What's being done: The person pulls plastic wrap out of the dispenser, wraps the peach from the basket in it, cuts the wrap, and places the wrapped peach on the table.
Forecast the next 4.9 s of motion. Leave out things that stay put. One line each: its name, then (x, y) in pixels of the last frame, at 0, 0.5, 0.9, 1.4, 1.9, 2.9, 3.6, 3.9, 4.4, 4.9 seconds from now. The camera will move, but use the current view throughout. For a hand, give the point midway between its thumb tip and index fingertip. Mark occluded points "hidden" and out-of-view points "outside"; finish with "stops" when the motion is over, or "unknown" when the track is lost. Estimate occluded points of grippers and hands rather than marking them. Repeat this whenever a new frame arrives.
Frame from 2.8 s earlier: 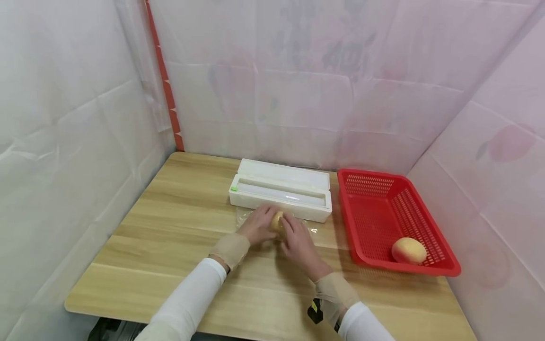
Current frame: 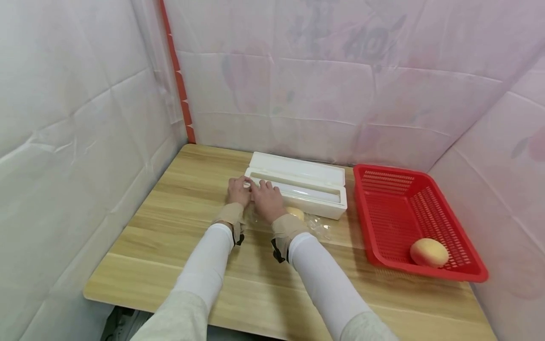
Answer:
yellow-pink peach: (295, 216) (295, 216) (295, 216) (295, 216) (295, 216) (295, 216) (295, 216) (291, 222) (290, 225) (288, 232)
clear plastic wrap sheet: (296, 221) (296, 221) (296, 221) (296, 221) (296, 221) (296, 221) (286, 222) stops
left hand: (258, 186) (259, 186) (259, 186) (259, 185) (259, 186) (259, 186) (258, 186) (253, 180) (295, 225) (294, 231)
right hand: (261, 192) (271, 194) (280, 197) (298, 199) (317, 203) (351, 212) (311, 220) (297, 228) (297, 225) (297, 233)

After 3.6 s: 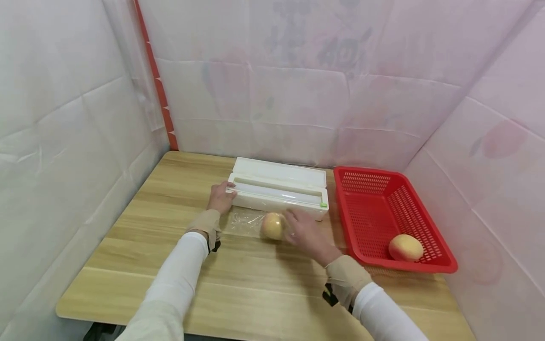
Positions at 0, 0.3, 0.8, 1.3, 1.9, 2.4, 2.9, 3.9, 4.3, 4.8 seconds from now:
yellow-pink peach: (272, 225) (271, 225) (270, 227) (269, 234) (273, 240) (275, 243) (275, 238) (272, 242) (275, 242) (274, 250)
clear plastic wrap sheet: (269, 224) (268, 224) (269, 225) (268, 227) (273, 237) (274, 241) (277, 238) (270, 243) (273, 240) (274, 250)
left hand: (242, 190) (236, 185) (278, 227) (278, 233) (279, 240) (285, 243) (284, 237) (281, 232) (281, 244) (285, 261)
right hand: (294, 221) (280, 230) (281, 228) (281, 235) (283, 242) (284, 240) (296, 223) (278, 244) (278, 245) (279, 258)

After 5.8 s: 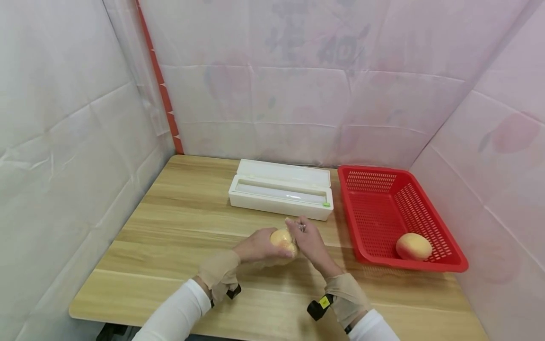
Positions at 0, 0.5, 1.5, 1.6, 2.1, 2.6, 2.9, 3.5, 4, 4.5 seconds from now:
yellow-pink peach: (284, 243) (286, 249) (287, 252) (287, 252) (294, 239) (284, 233) (280, 232) (281, 238) (278, 243) (277, 241)
clear plastic wrap sheet: (285, 242) (286, 248) (287, 252) (287, 252) (294, 239) (284, 233) (281, 232) (285, 239) stops
left hand: (296, 253) (299, 255) (301, 255) (301, 255) (295, 239) (298, 232) (294, 232) (290, 235) stops
right hand: (299, 227) (296, 233) (292, 231) (293, 231) (311, 220) (304, 219) (300, 219) (304, 228) (305, 231) (312, 225)

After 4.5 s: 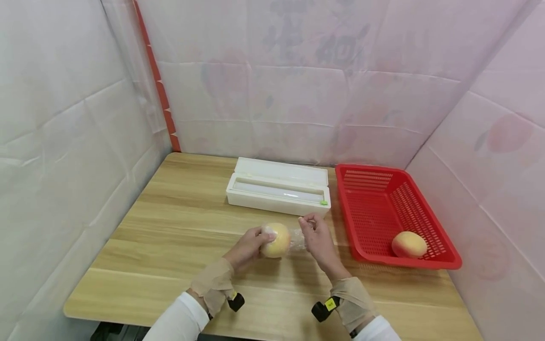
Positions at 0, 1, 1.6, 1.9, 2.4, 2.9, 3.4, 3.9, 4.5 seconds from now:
yellow-pink peach: (275, 240) (282, 232) (282, 226) (276, 223) (270, 219) (278, 220) (280, 222) (280, 227) (254, 225)
clear plastic wrap sheet: (282, 240) (285, 230) (283, 225) (278, 222) (270, 219) (277, 220) (280, 222) (280, 227) (256, 225)
left hand: (286, 237) (294, 228) (292, 221) (286, 220) (281, 213) (283, 208) (283, 212) (276, 218) (256, 218)
right hand: (310, 223) (301, 227) (299, 224) (291, 230) (279, 247) (294, 218) (289, 219) (296, 221) (300, 229)

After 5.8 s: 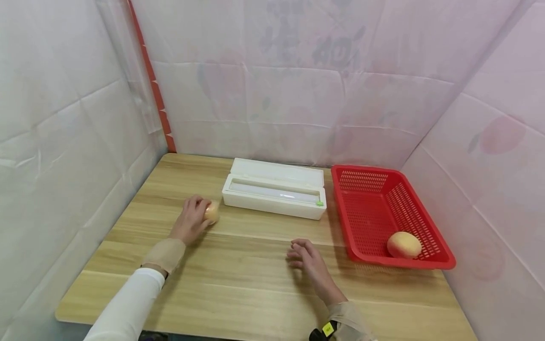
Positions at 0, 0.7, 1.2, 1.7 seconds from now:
yellow-pink peach: (209, 213) (205, 212) (197, 206) (197, 206)
clear plastic wrap sheet: (210, 212) (207, 211) (197, 204) (197, 204)
left hand: (216, 213) (215, 213) (230, 195) unknown
right hand: (302, 245) (308, 243) (313, 210) unknown

